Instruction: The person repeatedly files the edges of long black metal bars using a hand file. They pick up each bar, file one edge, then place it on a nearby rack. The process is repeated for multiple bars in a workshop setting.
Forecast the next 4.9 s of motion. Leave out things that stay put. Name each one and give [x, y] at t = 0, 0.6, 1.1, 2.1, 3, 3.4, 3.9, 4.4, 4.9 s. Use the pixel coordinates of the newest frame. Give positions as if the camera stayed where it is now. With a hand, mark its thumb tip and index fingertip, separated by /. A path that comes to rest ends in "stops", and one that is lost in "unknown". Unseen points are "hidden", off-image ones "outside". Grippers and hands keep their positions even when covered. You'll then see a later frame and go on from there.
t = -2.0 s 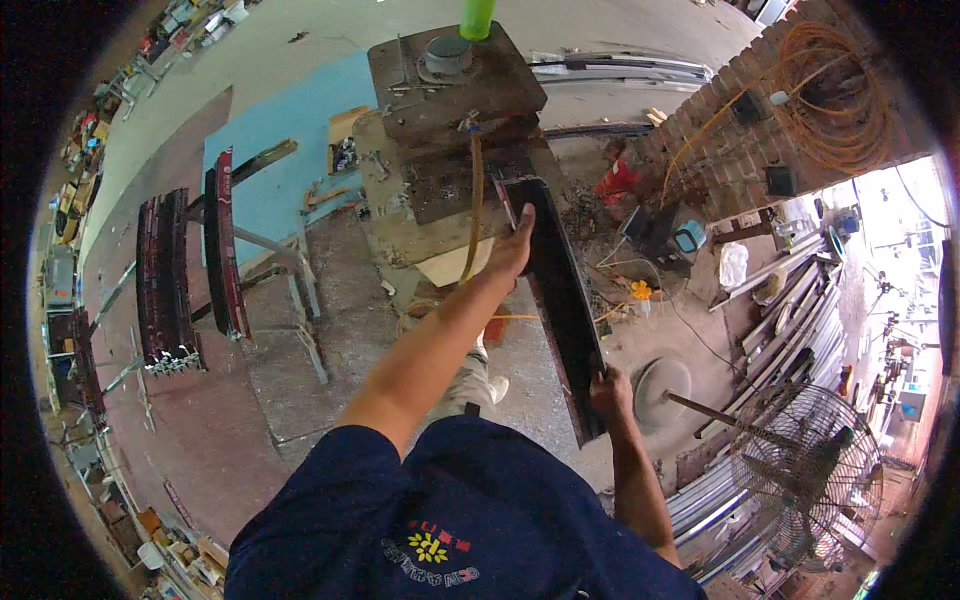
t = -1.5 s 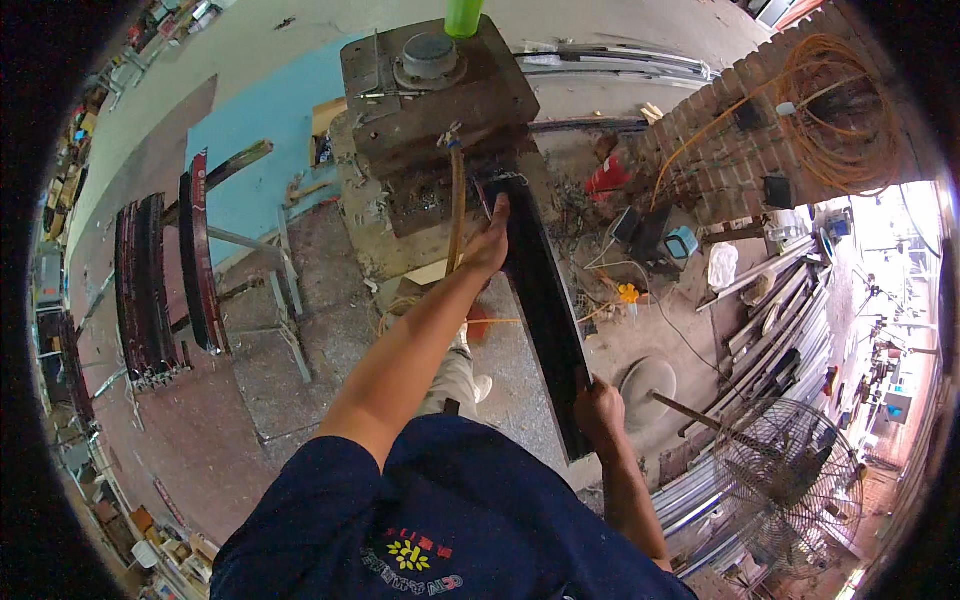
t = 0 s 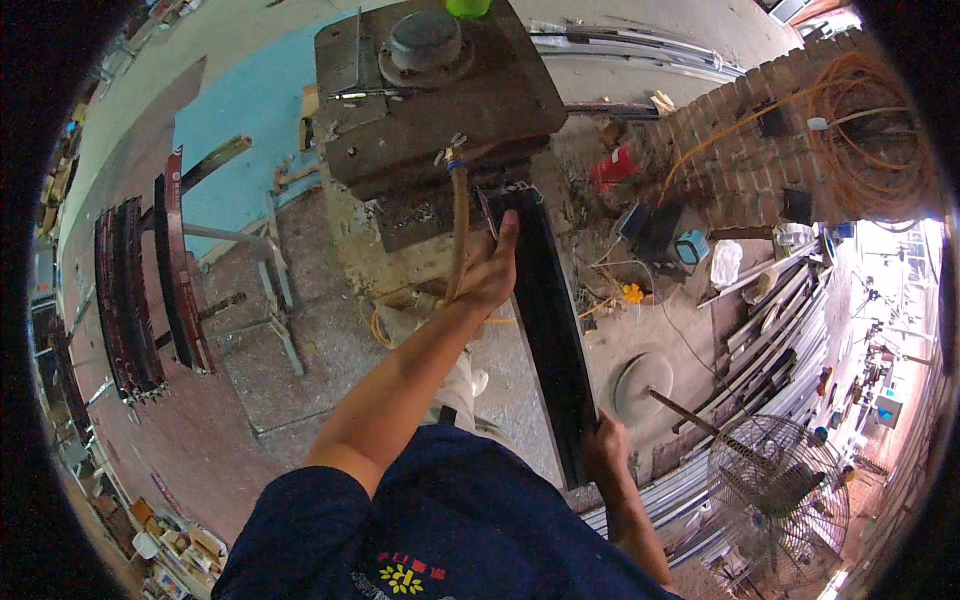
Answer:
long black metal bar: [550, 330] [523, 299] [557, 412] [168, 278] [180, 259] [169, 266] stops
long black metal bar: [130, 297] [130, 297] [130, 297] [130, 297] [130, 297] [135, 296] [97, 268] [228, 446] [501, 470]
left hand: [506, 224]/[494, 236] [503, 227]/[477, 219] [535, 512]/[543, 498] [162, 289]/[161, 287] [174, 263]/[168, 265] [151, 299]/[141, 302] [118, 322]/[114, 323] [232, 449]/[228, 449] [423, 506]/[439, 499]
right hand: [583, 425]/[591, 410] [542, 355]/[546, 357] [611, 459]/[615, 458] [458, 418]/[467, 406] [462, 415]/[473, 402] [471, 420]/[477, 409] [418, 433]/[428, 419] [279, 475]/[284, 440] [514, 499]/[511, 490]

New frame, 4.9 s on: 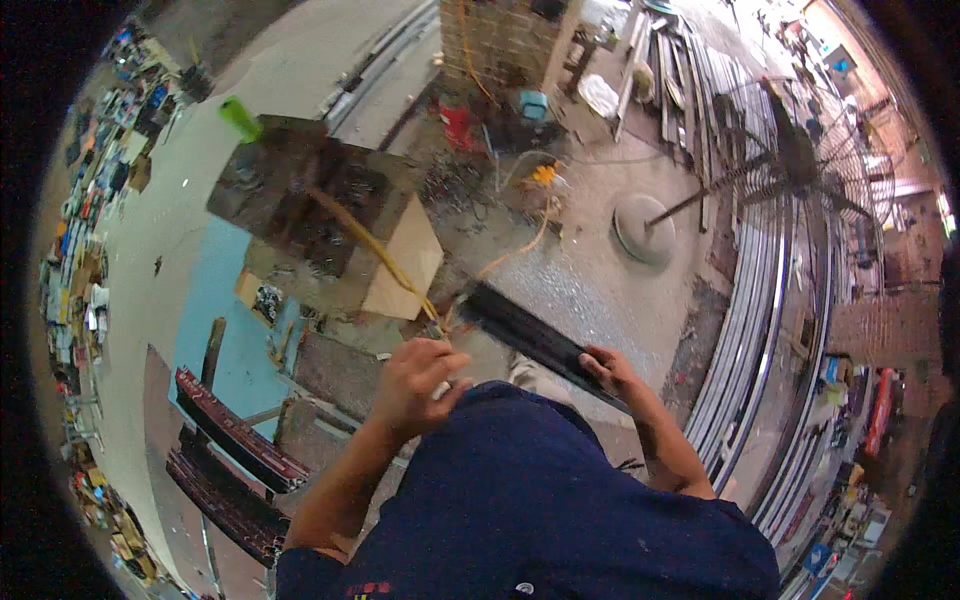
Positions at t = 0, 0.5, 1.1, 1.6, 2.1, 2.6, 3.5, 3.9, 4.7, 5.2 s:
long black metal bar: [547, 345] [655, 360] [665, 352] [570, 274] [466, 245] [458, 245] [453, 240] [453, 238] [458, 243] [456, 245]
left hand: [466, 382]/[463, 360] [435, 428]/[428, 421] [448, 390]/[446, 396] [471, 258]/[458, 270] [372, 202]/[369, 224] [365, 205]/[363, 230] [369, 206]/[366, 227] [368, 203]/[364, 224] [360, 199]/[356, 216] [361, 204]/[359, 228]
right hand: [582, 357]/[579, 358] [658, 350]/[664, 361] [673, 352]/[677, 354] [598, 273]/[598, 275] [510, 247]/[510, 252] [503, 241]/[506, 252] [502, 240]/[504, 249] [500, 236]/[502, 247] [494, 234]/[497, 245] [496, 241]/[494, 246]

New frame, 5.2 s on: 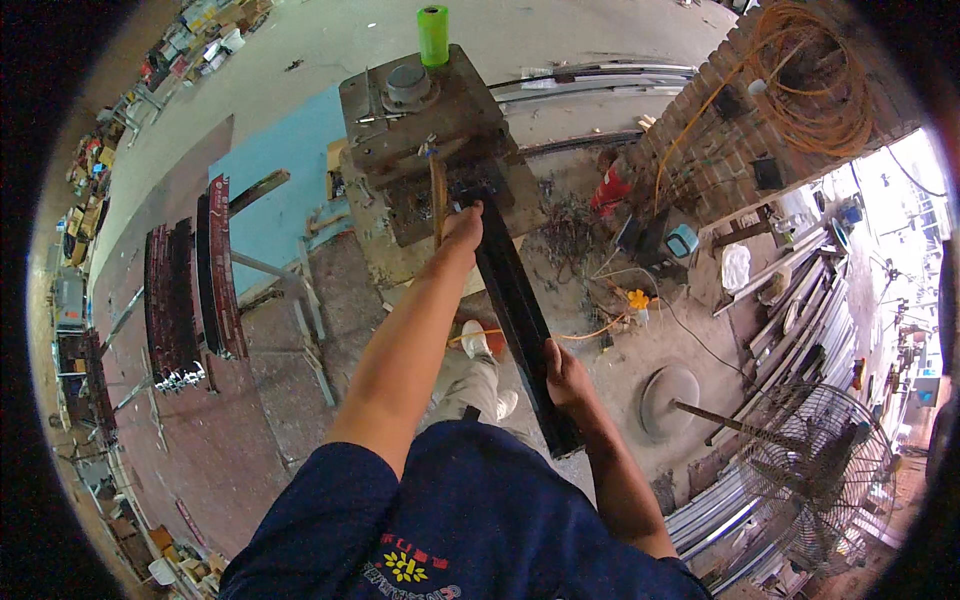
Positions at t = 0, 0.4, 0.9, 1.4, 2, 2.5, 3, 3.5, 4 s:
long black metal bar: [518, 318] [518, 315] [516, 312] [541, 316] [683, 350] [702, 374] [779, 395] [623, 365] [583, 352]
left hand: [478, 202]/[460, 216] [479, 207]/[461, 219] [472, 202]/[451, 210] [532, 250]/[528, 242] [730, 335]/[725, 313] [790, 332]/[782, 301] [648, 452]/[647, 427] [569, 314]/[583, 305] [564, 302]/[547, 302]
right hand: [550, 347]/[546, 344] [554, 348]/[547, 350] [547, 346]/[545, 341] [559, 363]/[556, 351] [643, 379]/[677, 329] [659, 407]/[692, 339] [758, 393]/[765, 377] [624, 403]/[604, 395] [607, 420]/[610, 423]

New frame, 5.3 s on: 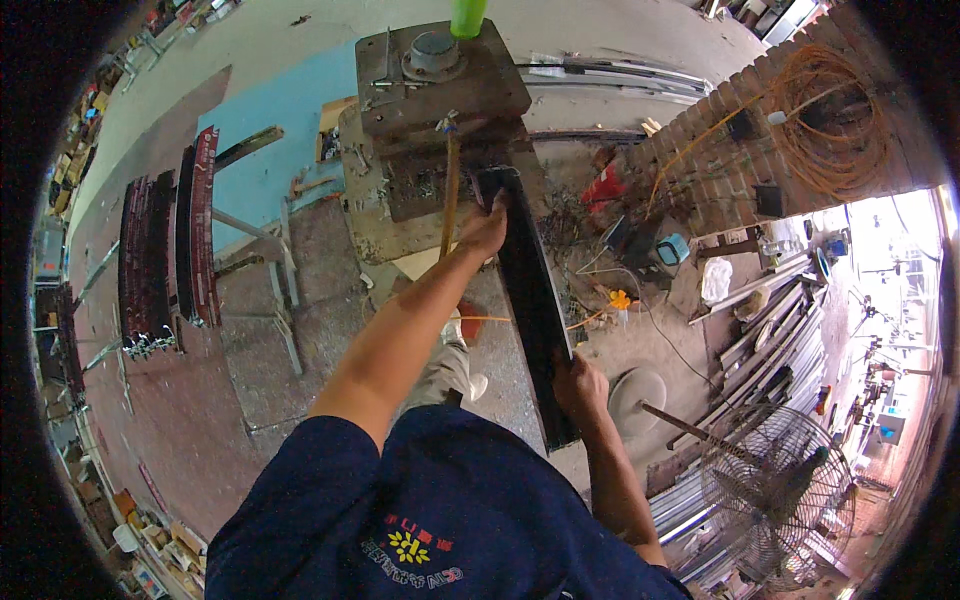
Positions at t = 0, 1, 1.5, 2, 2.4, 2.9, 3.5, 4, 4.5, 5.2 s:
long black metal bar: [533, 303] [536, 305] [521, 276] [522, 381] [382, 405] [198, 294] [204, 218] [193, 224] stops
long black metal bar: [161, 258] [161, 258] [161, 258] [161, 258] [161, 258] [161, 258] [161, 258] [159, 249] [138, 223] [314, 372]
left hand: [503, 192]/[482, 205] [505, 199]/[483, 203] [518, 210]/[488, 207] [489, 422]/[489, 390] [363, 394]/[363, 373] [191, 303]/[194, 303] [197, 225]/[194, 218] [181, 248]/[159, 253] [154, 281]/[129, 264] [272, 360]/[314, 362]
right hand: [559, 353]/[567, 367] [565, 369]/[571, 368] [541, 330]/[542, 332] [568, 417]/[577, 411] [438, 389]/[446, 372] [424, 392]/[433, 373] [425, 408]/[434, 397] [438, 398]/[440, 383] [393, 394]/[399, 378] [364, 382]/[391, 380]

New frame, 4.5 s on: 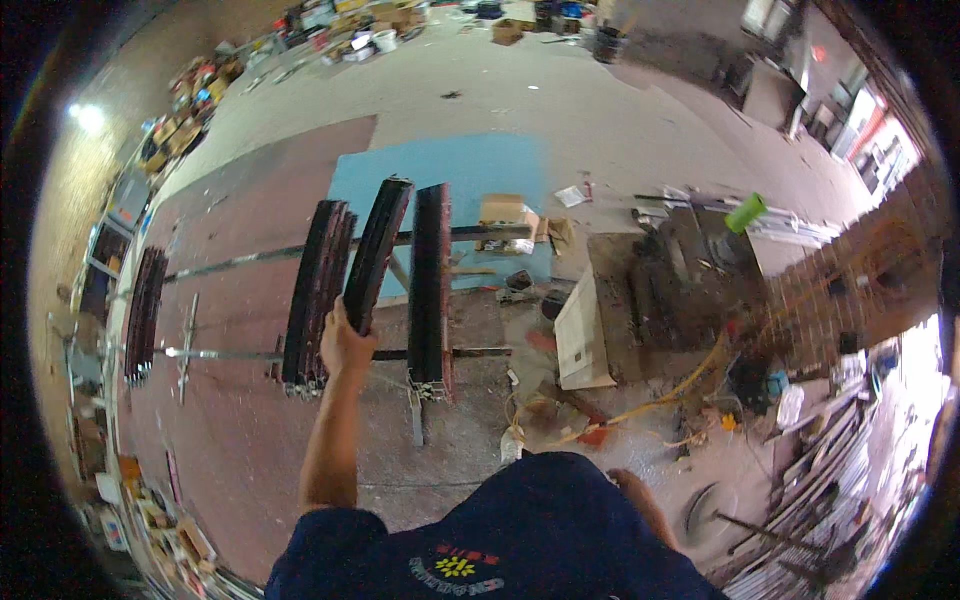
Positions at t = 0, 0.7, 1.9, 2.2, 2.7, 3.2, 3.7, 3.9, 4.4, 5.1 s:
long black metal bar: [374, 258] [649, 463] [629, 597] [621, 596] [670, 547] [720, 445] [706, 439] [707, 434] stops
left hand: [371, 329]/[337, 296] [615, 455]/[667, 456] [566, 483]/[564, 469] [602, 470]/[601, 455] [655, 467]/[650, 447] [732, 373]/[709, 363] [713, 354]/[677, 346] [709, 346]/[677, 344] [703, 345]/[677, 345] [700, 349]/[674, 349]
right hand: [607, 486]/[609, 473] [660, 472]/[659, 472] [634, 599]/outside [629, 599]/outside [676, 558]/[670, 567] [725, 474]/[714, 478] [718, 466]/[705, 476] [723, 461]/[708, 471] stops

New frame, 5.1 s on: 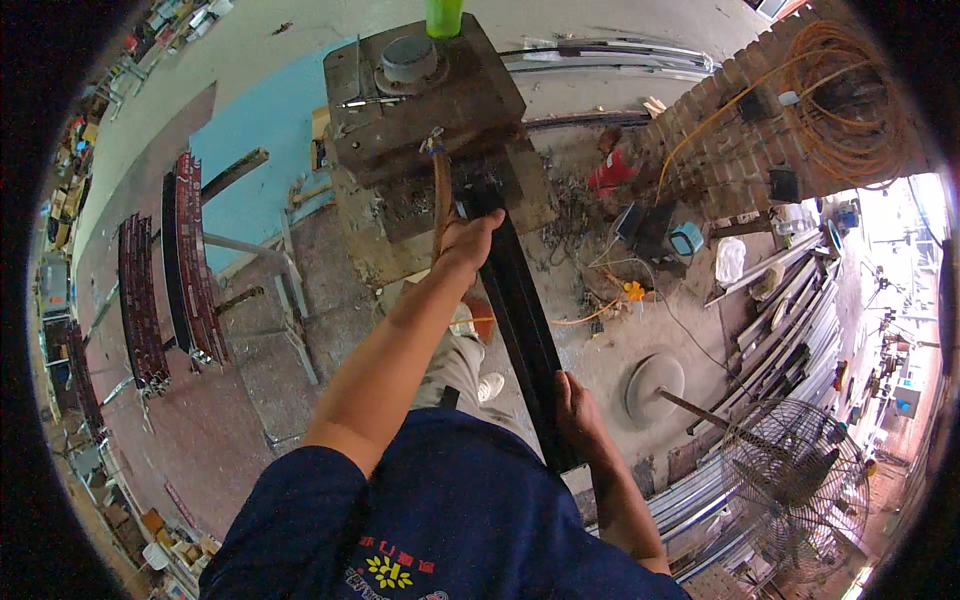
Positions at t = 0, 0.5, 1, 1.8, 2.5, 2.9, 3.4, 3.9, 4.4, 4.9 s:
long black metal bar: [522, 325] [524, 322] [515, 298] [666, 387] [730, 339] [666, 376] [568, 337] [561, 329] [549, 322] [544, 321]
left hand: [497, 214]/[474, 220] [500, 205]/[467, 210] [510, 214]/[480, 205] [716, 408]/[721, 370] [705, 463]/[714, 401] [622, 353]/[627, 341] [534, 291]/[516, 282] [522, 239]/[512, 242] [506, 217]/[489, 221] [500, 231]/[496, 224]
right hand: [562, 375]/[555, 385] [561, 370]/[555, 379] [538, 348]/[534, 338] [637, 401]/[660, 369] [687, 391]/[705, 370] [710, 423]/[703, 390] [607, 420]/[632, 397] [591, 389]/[596, 395] [583, 380]/[590, 392] [581, 404]/[587, 393]

